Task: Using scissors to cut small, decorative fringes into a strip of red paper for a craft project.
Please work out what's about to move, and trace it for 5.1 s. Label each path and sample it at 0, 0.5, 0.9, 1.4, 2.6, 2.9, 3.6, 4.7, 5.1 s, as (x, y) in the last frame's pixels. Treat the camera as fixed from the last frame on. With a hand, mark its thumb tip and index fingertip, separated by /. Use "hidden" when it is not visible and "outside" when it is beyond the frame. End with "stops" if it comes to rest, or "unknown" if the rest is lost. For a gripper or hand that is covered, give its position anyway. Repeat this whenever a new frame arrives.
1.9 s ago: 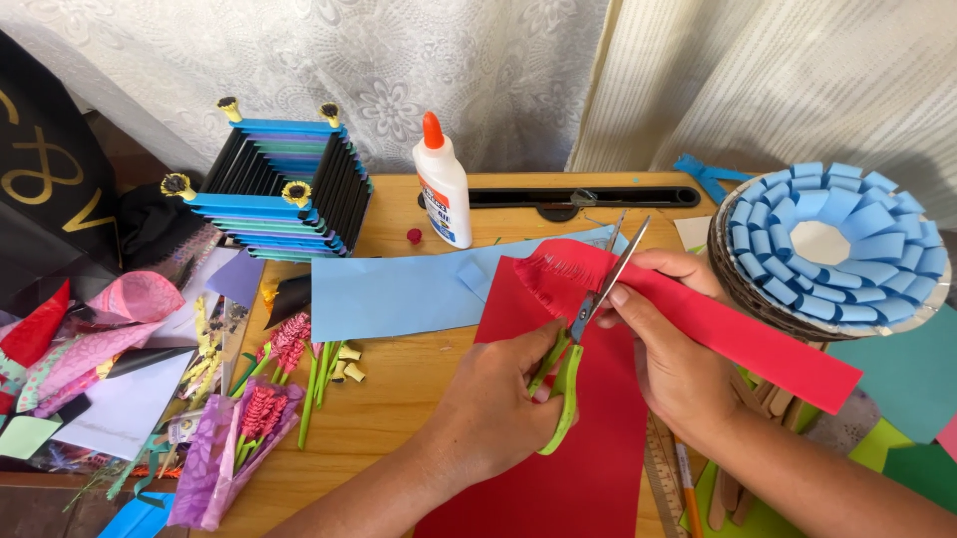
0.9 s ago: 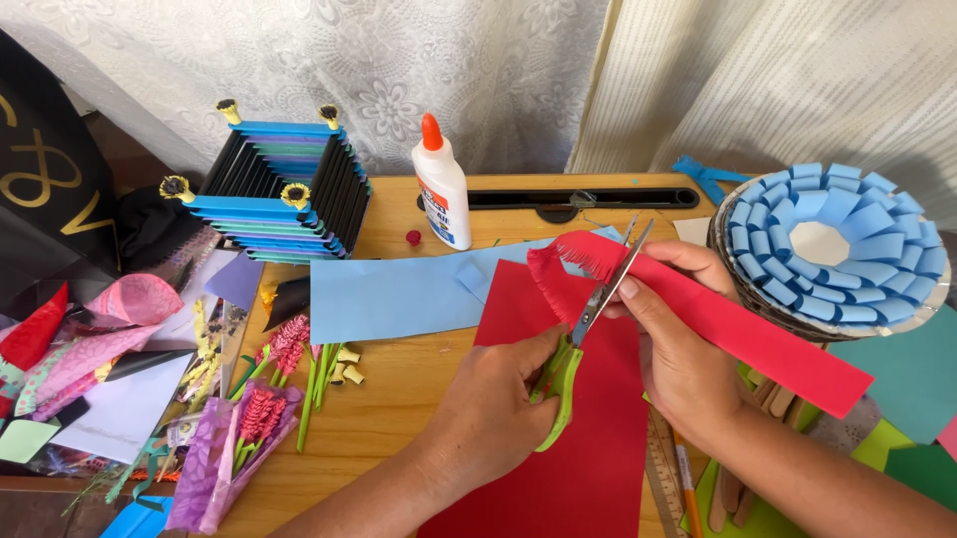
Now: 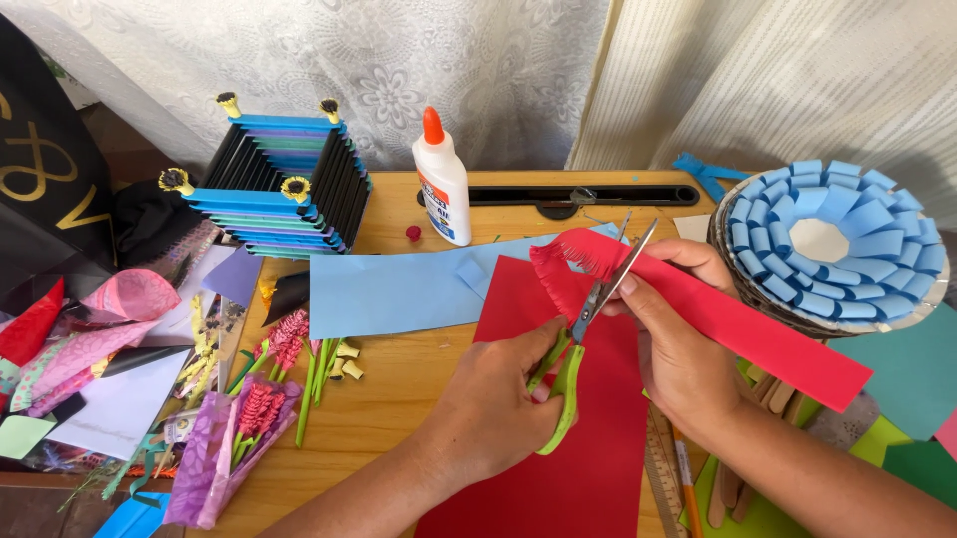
left hand: (552, 389)/(582, 345) (553, 388)/(581, 379) (554, 385)/(586, 365) (545, 388)/(583, 363) (560, 384)/(588, 363) (553, 384)/(581, 365) (555, 389)/(578, 376) (553, 388)/(586, 354) (561, 388)/(584, 373)

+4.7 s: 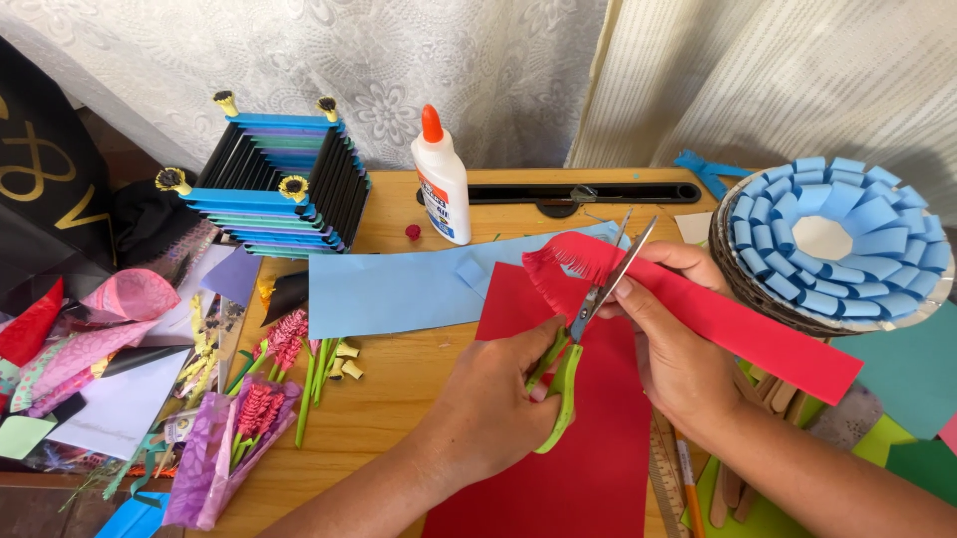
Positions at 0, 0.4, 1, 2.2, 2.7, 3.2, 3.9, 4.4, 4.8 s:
left hand: (553, 388)/(586, 354) (562, 389)/(585, 373) (557, 387)/(582, 368) (553, 386)/(579, 369) (550, 384)/(575, 372) (549, 384)/(568, 376) (548, 388)/(581, 353) (552, 384)/(583, 370) (548, 385)/(573, 375)

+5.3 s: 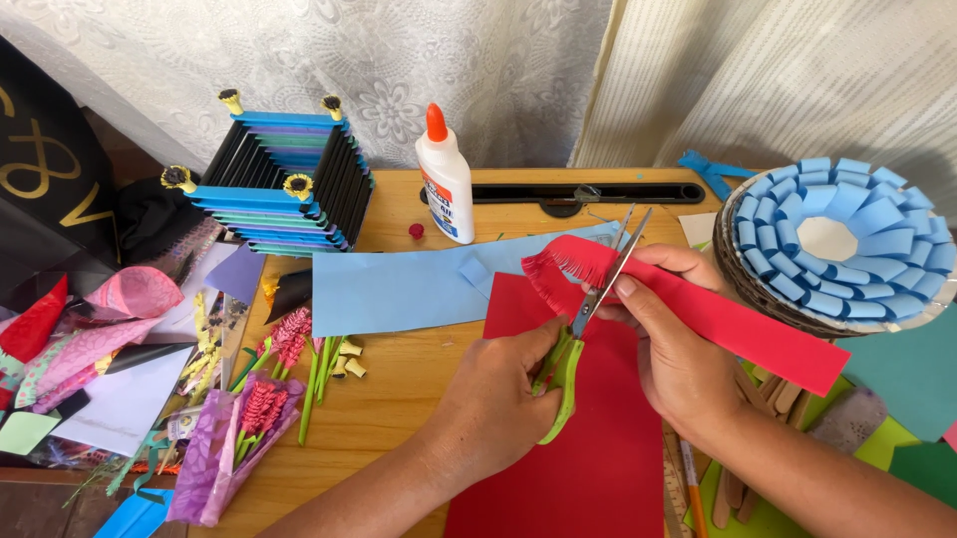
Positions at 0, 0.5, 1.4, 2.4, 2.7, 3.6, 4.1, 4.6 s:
left hand: (554, 382)/(577, 371) (553, 389)/(578, 325) (563, 385)/(586, 356) (546, 388)/(577, 358) (551, 384)/(568, 382) (548, 387)/(576, 372) (554, 385)/(584, 367) (560, 386)/(588, 365)
right hand: (625, 282)/(639, 261) (633, 278)/(652, 255) (621, 284)/(635, 263) (632, 279)/(652, 255) stops

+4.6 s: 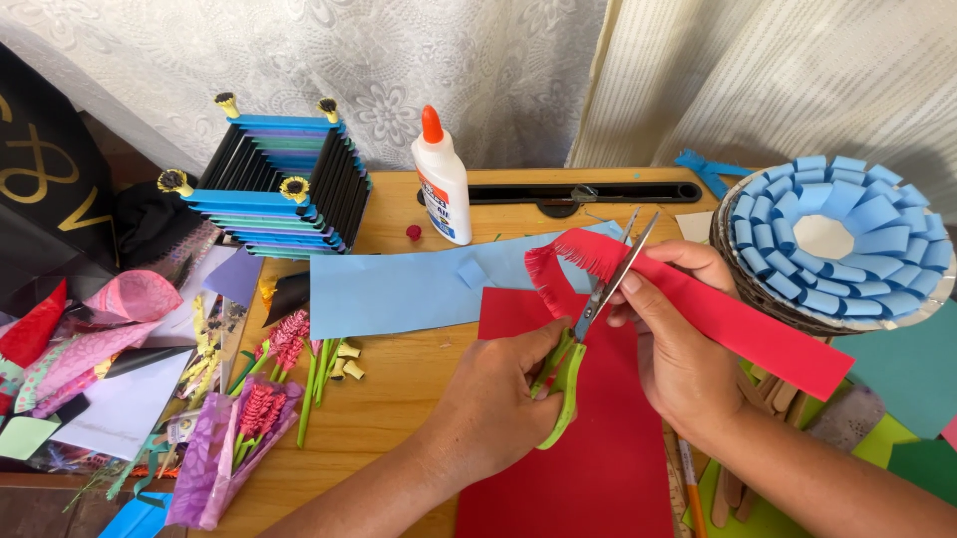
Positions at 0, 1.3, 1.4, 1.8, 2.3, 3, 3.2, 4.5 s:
left hand: (558, 386)/(586, 365) (555, 390)/(584, 353) (554, 391)/(582, 338) (550, 387)/(560, 386) (555, 385)/(580, 368) (560, 388)/(587, 365) (553, 388)/(557, 390) (548, 393)/(576, 377)

